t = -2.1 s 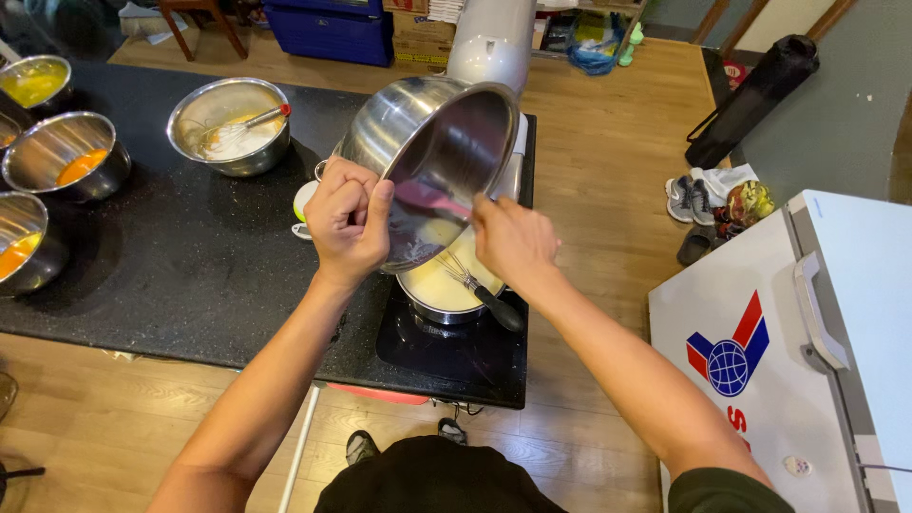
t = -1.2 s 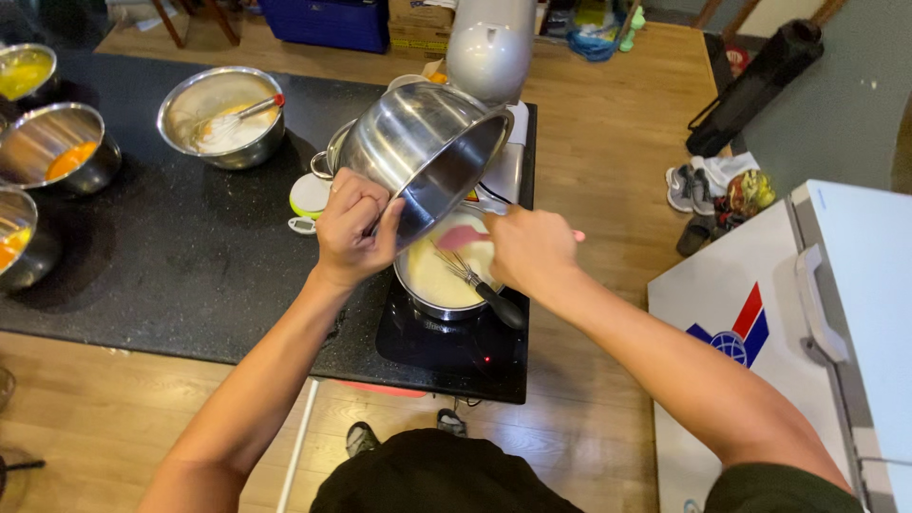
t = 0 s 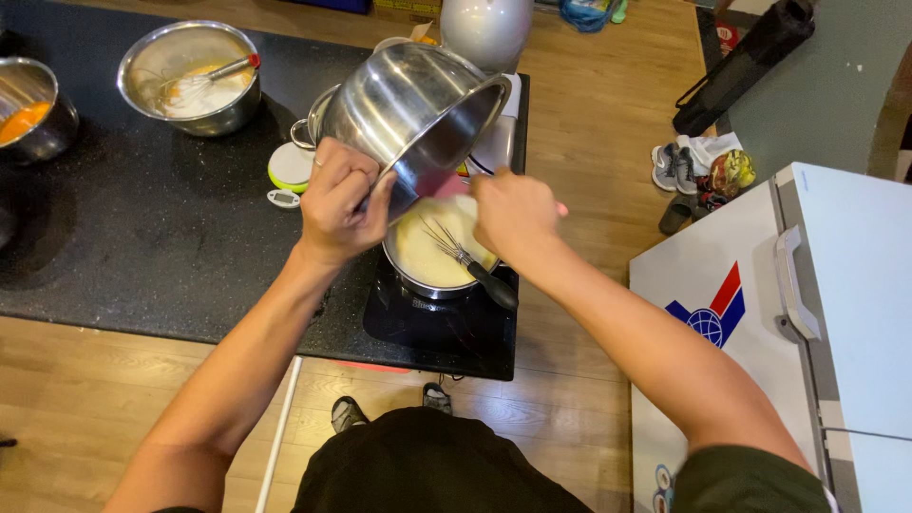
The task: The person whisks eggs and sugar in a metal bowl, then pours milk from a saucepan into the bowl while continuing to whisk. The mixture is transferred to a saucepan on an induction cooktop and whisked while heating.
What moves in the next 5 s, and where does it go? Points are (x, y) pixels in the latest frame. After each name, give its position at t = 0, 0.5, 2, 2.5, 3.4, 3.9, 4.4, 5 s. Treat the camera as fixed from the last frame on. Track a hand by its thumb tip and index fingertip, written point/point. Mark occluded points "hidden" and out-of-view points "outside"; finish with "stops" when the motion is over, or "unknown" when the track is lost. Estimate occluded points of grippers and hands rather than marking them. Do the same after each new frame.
large stainless steel mixing bowl: (413, 121) (400, 128) (387, 128) (401, 125) (385, 123) (394, 135) (387, 136) (401, 139)
pink silicone spatula: (463, 187) (492, 192) (462, 234) (443, 182) (464, 215) (399, 181) (433, 159) (427, 167)
left hand: (394, 169)/(375, 190) (359, 152)/(330, 189) (337, 147)/(320, 191) (375, 172)/(353, 200) (353, 166)/(336, 193) (329, 165)/(316, 200) (335, 158)/(322, 194) (345, 159)/(329, 197)
right hand: (493, 214)/(483, 194) (534, 213)/(543, 209) (506, 246)/(511, 244) (474, 205)/(462, 182) (491, 216)/(484, 204) (451, 188)/(451, 182) (464, 176)/(463, 162) (459, 199)/(448, 162)

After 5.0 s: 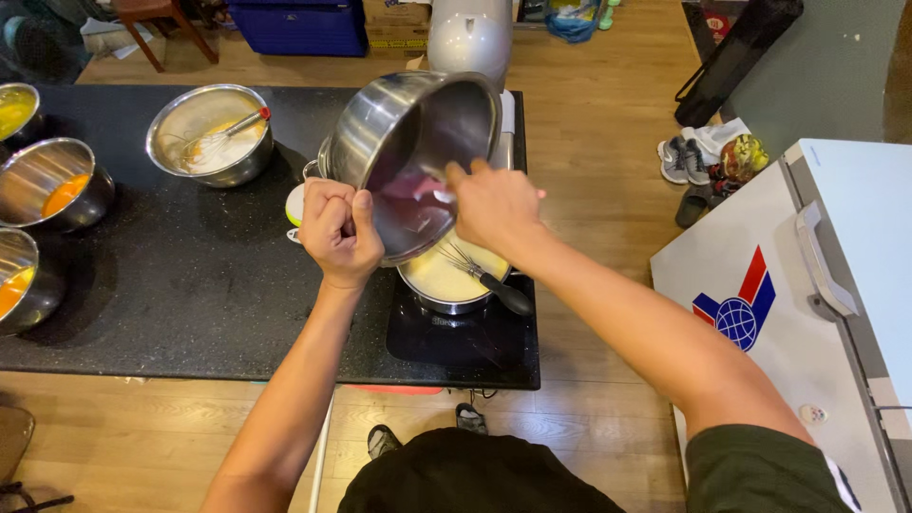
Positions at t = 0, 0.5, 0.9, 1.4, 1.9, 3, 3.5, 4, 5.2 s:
large stainless steel mixing bowl: (413, 161) (392, 153) (397, 145) (381, 154) (384, 161) (291, 180) (322, 165) (351, 166) (373, 175)
pink silicone spatula: (439, 185) (443, 210) (443, 207) (479, 227) (471, 251) (469, 252) (475, 236) (451, 288) (448, 273)
left hand: (365, 186)/(354, 223) (352, 180)/(345, 215) (377, 194)/(365, 219) (338, 182)/(330, 221) (353, 188)/(346, 226) (176, 196)/(212, 195) (220, 153)/(227, 195) (277, 165)/(270, 207) (300, 180)/(289, 216)
right hand: (473, 210)/(458, 178) (476, 221)/(461, 191) (466, 220)/(461, 202) (516, 233)/(517, 224) (504, 253)/(512, 253) (496, 289)/(505, 285) (468, 271)/(477, 267) (462, 317)/(465, 308) (444, 291)/(451, 294)

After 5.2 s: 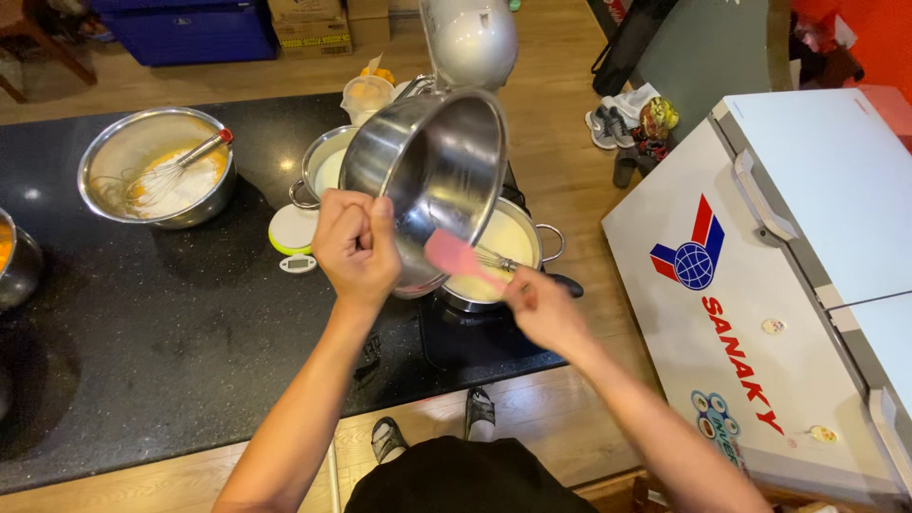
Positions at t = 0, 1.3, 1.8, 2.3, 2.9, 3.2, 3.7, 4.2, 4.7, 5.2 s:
large stainless steel mixing bowl: (423, 182) (396, 196) (237, 254) (285, 328) (292, 315) stops
pink silicone spatula: (476, 269) (391, 298) (507, 280) (388, 302) (260, 339) stops
black-handled whisk: (510, 266) (510, 266) (510, 266) (510, 266) (510, 266) (510, 266) (510, 266) (524, 223) (531, 217) (540, 196)
left hand: (382, 200)/(371, 240) (349, 221)/(341, 262) (128, 310)/(168, 327) (196, 379)/(225, 376) (131, 447)/(169, 434) (241, 350)/(250, 360) (491, 364)/(479, 358) (506, 359)/(490, 360) (478, 307)/(469, 307) (412, 221)/(420, 245)
right hand: (508, 286)/(514, 288) (424, 310)/(432, 312) (529, 308)/(540, 313) (406, 340)/(408, 327) (341, 369)/(352, 360) (504, 347)/(524, 336) (520, 334)/(542, 321) (544, 213)/(562, 216) (549, 185)/(560, 215) (550, 171)/(554, 195)

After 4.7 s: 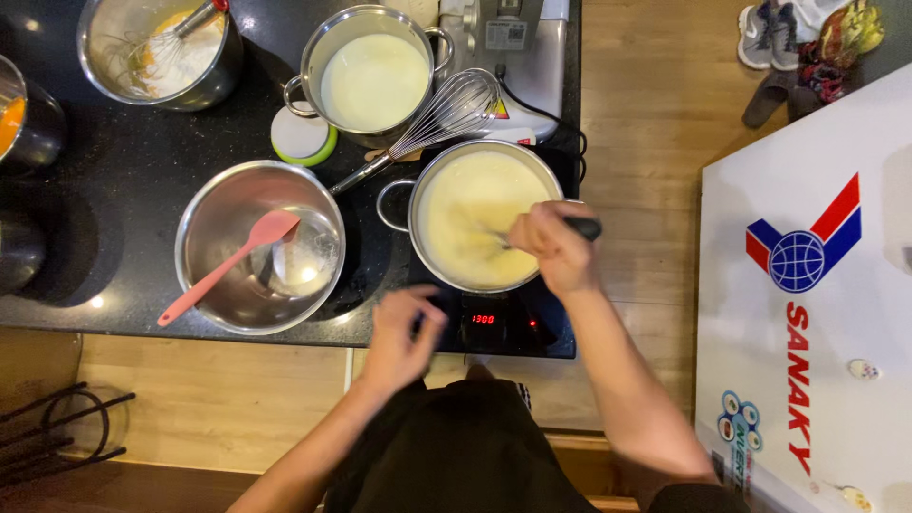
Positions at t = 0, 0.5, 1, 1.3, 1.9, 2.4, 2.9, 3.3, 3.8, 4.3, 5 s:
black-handled whisk: (517, 237) (548, 203) (547, 210) (544, 205) (508, 223) (538, 228) (519, 228) (525, 199) (529, 190) (538, 196) (515, 221)
left hand: (437, 317)/(429, 313) (397, 185)/(403, 215) (393, 198)/(398, 224) stops
right hand: (553, 201)/(561, 242) (574, 170)/(569, 205) (564, 166)/(565, 210) (572, 169)/(571, 212) (555, 161)/(560, 199) (555, 178)/(557, 222) (539, 167)/(540, 207) (544, 161)/(546, 206) (542, 157)/(546, 199) (535, 165)/(545, 207) (533, 169)/(542, 210)

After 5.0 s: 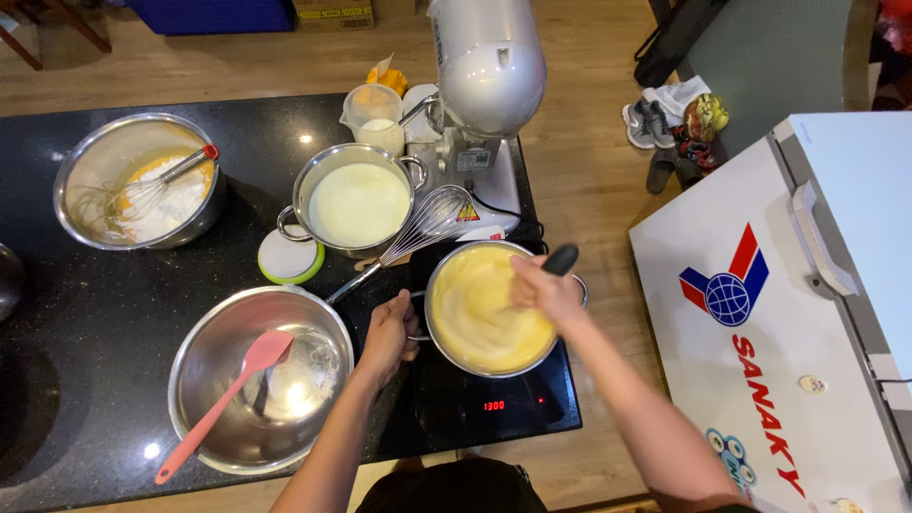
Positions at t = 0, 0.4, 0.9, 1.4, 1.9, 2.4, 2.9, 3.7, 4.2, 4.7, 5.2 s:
black-handled whisk: (524, 292) (543, 267) (537, 270) (529, 281) (524, 289) (520, 296) (531, 294) (545, 283) (543, 280) (537, 284) (528, 294)
right hand: (530, 245)/(544, 278) (543, 238)/(548, 275) (545, 238)/(553, 269) (545, 236)/(545, 267) (542, 238)/(551, 275) (538, 237)/(549, 273) (541, 240)/(546, 264) (544, 235)/(549, 267) (545, 228)/(551, 267) (539, 234)/(542, 267) (537, 232)/(547, 266)

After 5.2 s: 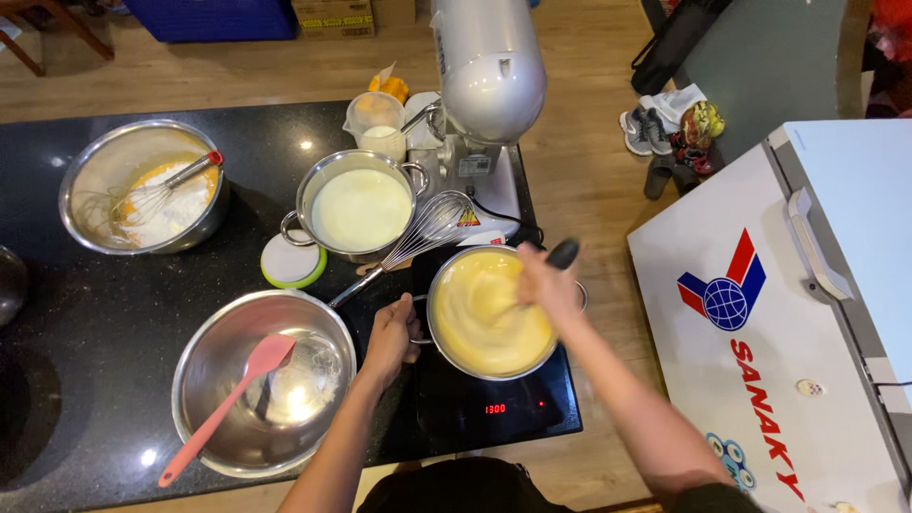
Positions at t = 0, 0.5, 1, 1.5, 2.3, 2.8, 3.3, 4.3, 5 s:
black-handled whisk: (527, 296) (516, 289) (526, 279) (537, 270) (542, 267) (538, 284) (513, 289) (536, 294) (523, 278)

